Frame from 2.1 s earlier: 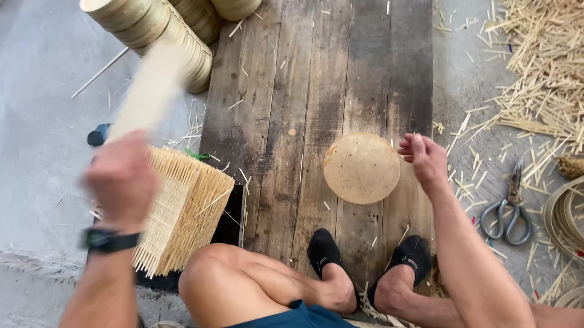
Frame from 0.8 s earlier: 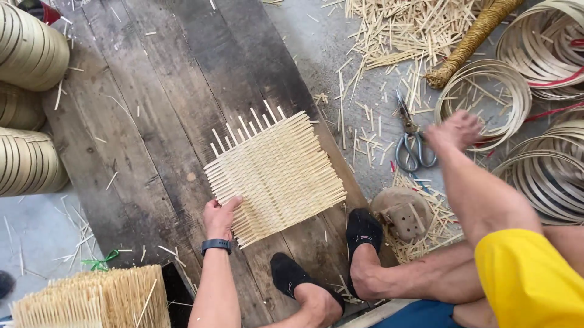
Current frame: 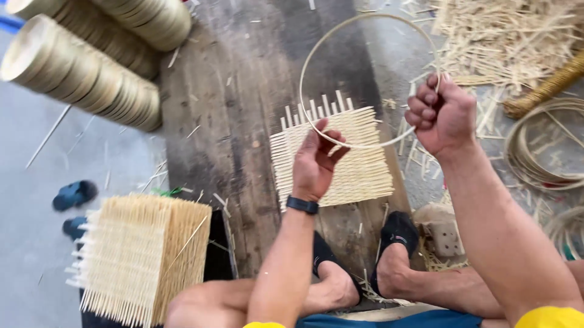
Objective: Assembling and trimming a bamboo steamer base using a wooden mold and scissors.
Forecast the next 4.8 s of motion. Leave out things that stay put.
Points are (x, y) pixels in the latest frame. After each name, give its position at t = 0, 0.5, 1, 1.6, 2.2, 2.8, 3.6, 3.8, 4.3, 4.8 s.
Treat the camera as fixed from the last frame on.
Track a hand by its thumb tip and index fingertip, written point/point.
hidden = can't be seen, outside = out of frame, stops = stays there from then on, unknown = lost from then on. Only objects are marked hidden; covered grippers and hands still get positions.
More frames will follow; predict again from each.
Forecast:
woven bamboo mat: (333, 159) (333, 159) (333, 159) (333, 159) (333, 159) (333, 159) (323, 162) (322, 160) (320, 139) (317, 139)
thin bamboo hoop: (370, 80) (356, 196) (386, 209) (340, 163) (328, 162) (328, 168) (328, 167) (327, 167) (325, 149) (320, 147)
left hand: (309, 131)/(327, 121) (298, 129)/(334, 156) (292, 133)/(330, 168) (290, 138)/(294, 150) (290, 162)/(288, 162) (294, 175)/(291, 174) (296, 173)/(294, 172) (296, 177)/(294, 176) (316, 133)/(315, 133) (312, 135)/(315, 137)
right hand: (440, 71)/(433, 84) (328, 172)/(316, 158) (335, 168)/(346, 164) (379, 118)/(379, 135) (365, 152)/(367, 145) (365, 154)/(367, 150) (366, 156)/(369, 154) (366, 155)/(369, 152) (317, 202)/(312, 171) (331, 153)/(320, 139)

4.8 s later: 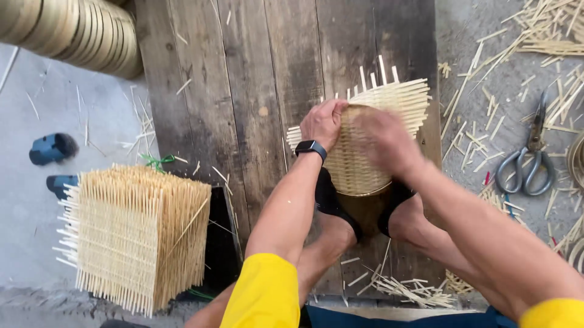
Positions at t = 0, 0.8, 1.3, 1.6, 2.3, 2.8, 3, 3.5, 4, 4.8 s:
woven bamboo mat: (360, 146) (356, 157) (363, 170) (358, 171) (371, 196) (371, 196) (371, 196) (363, 154) (381, 148) (382, 159)
thin bamboo hoop: (360, 150) (356, 157) (364, 168) (360, 168) (371, 194) (371, 194) (371, 194) (362, 155) (378, 149) (380, 159)
round wooden mold: hidden hidden hidden hidden hidden hidden hidden (362, 160) (375, 149) (382, 158)
large metal scissors: (532, 150) (532, 150) (532, 150) (532, 150) (532, 150) (532, 150) (532, 150) (532, 150) (532, 150) (505, 156)
left hand: (341, 108)/(344, 109) (343, 102)/(334, 118) (322, 119)/(309, 110) (314, 148)/(310, 149) (368, 148)/(368, 142) outside (469, 290)/(490, 286) (316, 130)/(317, 133) (326, 134)/(310, 125) (389, 170)/(383, 123)
right hand: (366, 142)/(355, 121) (374, 98)/(379, 112) (329, 110)/(334, 113) (312, 141)/(329, 127) (426, 104)/(435, 105) (544, 165)/(549, 156) (472, 191)/(472, 178) (401, 150)/(407, 150) (453, 149)/(446, 146) (474, 180)/(482, 177)

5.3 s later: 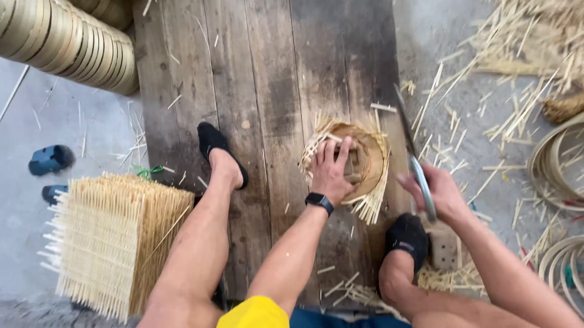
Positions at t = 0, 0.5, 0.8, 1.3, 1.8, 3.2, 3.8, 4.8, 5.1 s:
woven bamboo mat: (348, 166) (359, 163) (361, 163) (357, 165) (356, 164) (352, 161) (357, 164) (354, 169) (349, 164)
thin bamboo hoop: (348, 164) (357, 162) (360, 163) (357, 165) (356, 164) (353, 161) (357, 165) (354, 170) (349, 166)
round wooden mold: (349, 163) (360, 162) (363, 162) (361, 164) (358, 164) (355, 162) (359, 166) (357, 171) (350, 166)
large metal scissors: (415, 159) (416, 157) (413, 151) (421, 149) (419, 151) (422, 151) (414, 142) stops
left hand: (358, 181)/(351, 137) (376, 179)/(354, 135) (373, 184)/(361, 136) (359, 190)/(371, 144) (378, 177)/(347, 134) (366, 180)/(335, 138) (357, 190)/(353, 136) (369, 190)/(347, 135) (363, 189)/(340, 135)
right hand: (400, 176)/(416, 189) (425, 169)/(445, 163) (424, 156)/(443, 150) (435, 156)/(446, 151) (427, 158)/(445, 146) (423, 161)/(440, 143) (415, 148)/(430, 136) (418, 149)/(429, 140) (423, 160)/(432, 146)

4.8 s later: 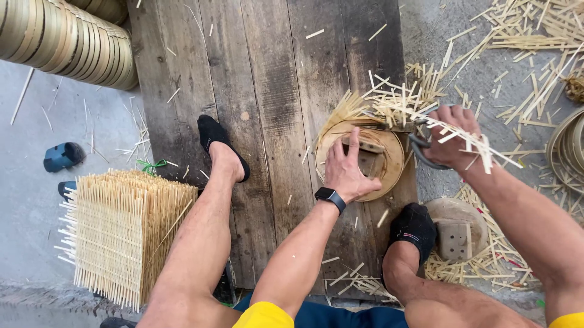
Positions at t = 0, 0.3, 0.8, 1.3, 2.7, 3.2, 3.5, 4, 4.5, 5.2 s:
woven bamboo mat: (360, 158) (354, 152) (356, 158) (361, 162) (365, 168) (362, 166) (361, 169) (352, 166) (349, 165) (318, 131)
thin bamboo hoop: (360, 159) (354, 155) (356, 159) (361, 162) (365, 168) (362, 166) (361, 169) (352, 166) (349, 165) (318, 131)
round wooden mold: (362, 160) (355, 155) (358, 159) (364, 162) (365, 170) (360, 166) (360, 172) (360, 174) (349, 177) (420, 160)
large metal scissors: (418, 133) (419, 130) (419, 138) (407, 131) (500, 99) stops
left hand: (375, 179)/(350, 123) (369, 178)/(343, 124) (386, 167)/(361, 130) (375, 187)/(383, 150) (327, 157)/(324, 155) (334, 181)/(338, 178) (337, 186)/(340, 186) (320, 158)/(333, 154) (310, 141)/(320, 144) (331, 170)/(333, 157)
right hand: (428, 134)/(440, 123) (434, 145)/(443, 130) (423, 134)/(438, 121) (429, 133)/(439, 127) (407, 169)/(414, 170) (401, 184)/(401, 184) (397, 185)/(401, 187) (358, 199)/(364, 144) (357, 196)/(366, 151) (451, 179)/(478, 144)

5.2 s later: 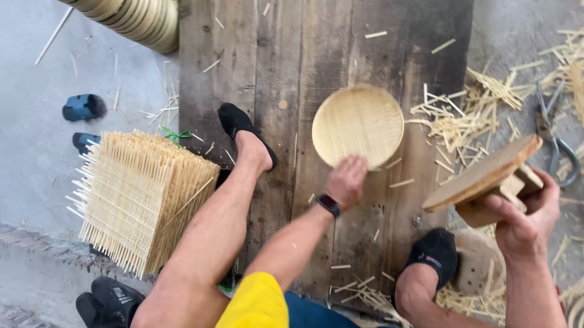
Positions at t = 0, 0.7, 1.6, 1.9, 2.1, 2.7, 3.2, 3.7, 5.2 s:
woven bamboo mat: (358, 127) (294, 14) stops
thin bamboo hoop: (358, 127) (294, 14) stops
round wooden mold: (486, 179) (421, 159) (392, 183) (393, 180) (393, 180) hidden hidden hidden hidden
woven bamboo mat: (123, 205) (123, 205) (121, 196) (17, 213) (240, 146) (398, 163) (393, 163) (404, 174) (404, 174)
thin bamboo hoop: hidden hidden hidden hidden hidden hidden outside outside (484, 327)
left hand: (359, 169)/(365, 157) (305, 61)/(307, 50) (162, 222)/(148, 211) (43, 222)/(50, 217) (224, 208)/(236, 186) (345, 161)/(339, 150) (338, 153)/(312, 133) (324, 125)/(297, 104) (400, 173)/(398, 240)
right hand: (495, 204)/(529, 174) (457, 176)/(462, 150) (430, 193)/(423, 188) (464, 193)/(461, 185) (503, 184)/(454, 171) (443, 176)/(447, 166) outside outside (437, 231)/(423, 216)

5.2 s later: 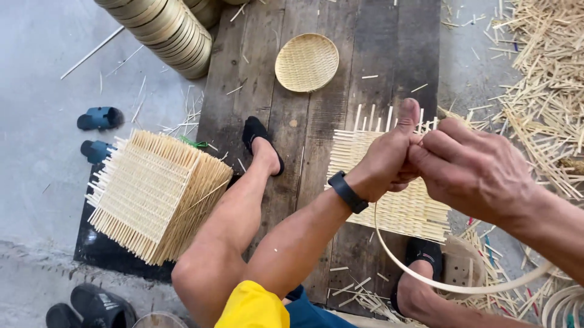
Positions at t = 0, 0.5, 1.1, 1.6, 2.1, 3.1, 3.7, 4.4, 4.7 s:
woven bamboo mat: (391, 182) (391, 182) (391, 182) (391, 182) (391, 182) (379, 159) (383, 158) (381, 151) (381, 151)
thin bamboo hoop: (465, 223) (417, 99) (397, 133) (378, 159) (379, 160) (375, 168) (380, 166) (380, 158) (379, 157)
left hand: (405, 101)/(403, 157) (330, 98)/(343, 110) (338, 113)/(347, 121) (338, 157)/(335, 155) (340, 153)/(336, 154) (335, 159)/(332, 159) (335, 157)/(334, 161) (338, 149)/(322, 143) (338, 149)/(334, 150)
right hand: (426, 162)/(416, 151) (497, 94)/(474, 111) (456, 131)/(451, 130) (420, 162)/(422, 154) (421, 164)/(424, 162) (417, 170)/(421, 169) (424, 166)/(420, 162) (420, 161)/(440, 157) (420, 160)/(426, 158)

